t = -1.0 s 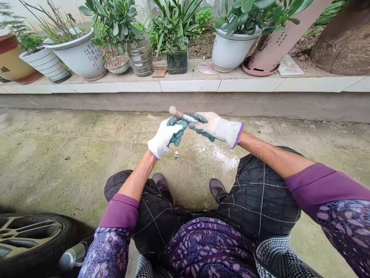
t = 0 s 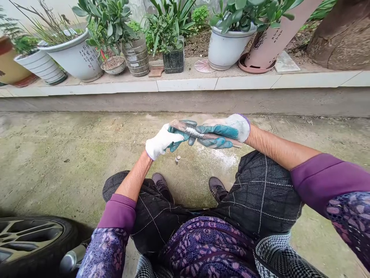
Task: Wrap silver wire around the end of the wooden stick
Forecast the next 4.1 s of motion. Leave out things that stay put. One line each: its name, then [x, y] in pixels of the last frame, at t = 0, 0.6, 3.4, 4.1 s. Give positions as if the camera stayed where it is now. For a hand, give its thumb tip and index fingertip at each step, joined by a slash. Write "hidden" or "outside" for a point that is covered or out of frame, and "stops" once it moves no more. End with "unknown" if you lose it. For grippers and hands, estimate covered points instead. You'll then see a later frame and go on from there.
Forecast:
long wooden stick wrapped with silver wire: [203, 135] [203, 132] [207, 138] [188, 123]
short wooden stick spool of silver wire: [177, 160] [186, 160] [181, 156] [177, 146]
left hand: [189, 138]/[194, 128] [192, 133]/[191, 133] [189, 141]/[191, 141] [179, 128]/[176, 127]

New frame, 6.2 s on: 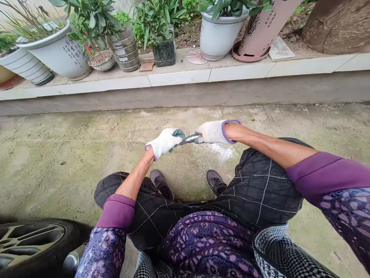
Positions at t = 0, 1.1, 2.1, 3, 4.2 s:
long wooden stick wrapped with silver wire: [197, 137] [182, 118] [193, 129] [188, 122] [197, 130]
short wooden stick spool of silver wire: hidden [175, 152] [177, 154] [173, 141] hidden
left hand: [183, 140]/[184, 141] [175, 120]/[171, 123] [181, 138]/[182, 138] [176, 119]/[175, 114] [184, 136]/[183, 135]

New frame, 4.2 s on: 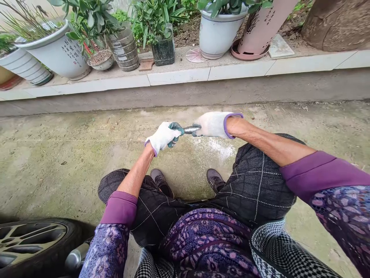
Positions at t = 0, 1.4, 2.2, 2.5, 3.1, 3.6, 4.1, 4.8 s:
long wooden stick wrapped with silver wire: [197, 128] [196, 132] [187, 111] [192, 100] [196, 133] [189, 114] [186, 109] [173, 85]
short wooden stick spool of silver wire: hidden [178, 144] [170, 129] [180, 145] [165, 153] [178, 134] [176, 130] [162, 129]
left hand: [183, 134]/[182, 134] [181, 137]/[183, 136] [168, 110]/[169, 112] [174, 116]/[176, 117] [173, 134]/[175, 132] [174, 124]/[177, 122] [171, 103]/[172, 103] [137, 72]/[148, 76]
right hand: [193, 134]/[198, 133] [195, 136]/[200, 135] [174, 112]/[184, 115] [182, 100]/[186, 104] [190, 138]/[190, 137] [186, 123]/[189, 121] [177, 106]/[184, 115] [162, 129]/[159, 126]

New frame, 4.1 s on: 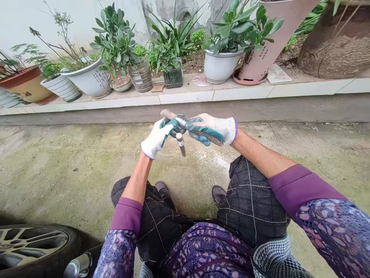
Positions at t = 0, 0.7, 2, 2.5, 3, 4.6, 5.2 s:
long wooden stick wrapped with silver wire: [191, 127] [181, 107] [193, 120] [193, 124] [193, 129] [190, 133] [199, 133]
short wooden stick spool of silver wire: [182, 144] [170, 142] [179, 148] [188, 156] [183, 162] [179, 163] [184, 161]
left hand: [178, 122]/[179, 121] [152, 97]/[161, 100] [179, 125]/[174, 130] [187, 130]/[188, 131] [185, 135]/[184, 136] [178, 133]/[178, 137] [183, 138]/[179, 138]
right hand: [183, 124]/[189, 132] [169, 143]/[167, 140] [194, 125]/[190, 112] [192, 128]/[189, 122] [187, 131]/[190, 134] [192, 139]/[191, 134] [195, 137]/[194, 141]

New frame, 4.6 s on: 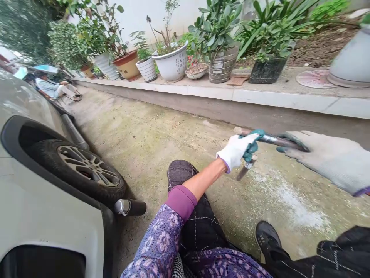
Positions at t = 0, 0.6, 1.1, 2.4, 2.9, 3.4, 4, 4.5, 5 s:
long wooden stick wrapped with silver wire: [277, 141] [300, 145] [299, 147] [295, 144] [297, 129] [305, 130] [290, 164] [286, 137] [299, 133]
short wooden stick spool of silver wire: [245, 169] [260, 171] [264, 163] [260, 170] [260, 164] [246, 170] [234, 170] [249, 166] [253, 160]
left hand: [260, 134]/[256, 139] [273, 143]/[262, 141] [276, 143]/[270, 139] [271, 141]/[268, 137] [273, 146]/[281, 146] [265, 147]/[270, 146] [257, 161]/[261, 161] [267, 149]/[268, 148] [261, 144]/[265, 147]
right hand: [275, 149]/[273, 142] [294, 148]/[280, 152] [290, 152]/[282, 155] [288, 145]/[282, 149] [292, 137]/[290, 134] [293, 135]/[296, 137] [294, 172]/[295, 174] [282, 143]/[282, 139] [289, 138]/[291, 140]

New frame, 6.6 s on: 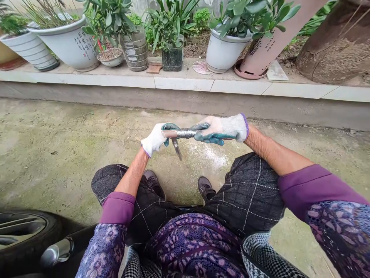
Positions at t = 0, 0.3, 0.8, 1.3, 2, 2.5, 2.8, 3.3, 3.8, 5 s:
long wooden stick wrapped with silver wire: [198, 134] [198, 141] [190, 115] [185, 133] [191, 114] [192, 122] [189, 125] [177, 122] [186, 126] [188, 130]
short wooden stick spool of silver wire: [177, 149] [176, 147] [176, 145] [176, 146] [177, 148] [179, 148] [184, 155] [177, 152] [170, 149] [175, 141]
right hand: [194, 140]/[194, 141] [198, 147]/[197, 147] [188, 122]/[188, 118] [182, 140]/[181, 139] [191, 120]/[190, 115] [188, 127]/[188, 127] [186, 124]/[182, 133] [178, 129]/[178, 128] [184, 134]/[185, 132] [185, 127]/[189, 137]

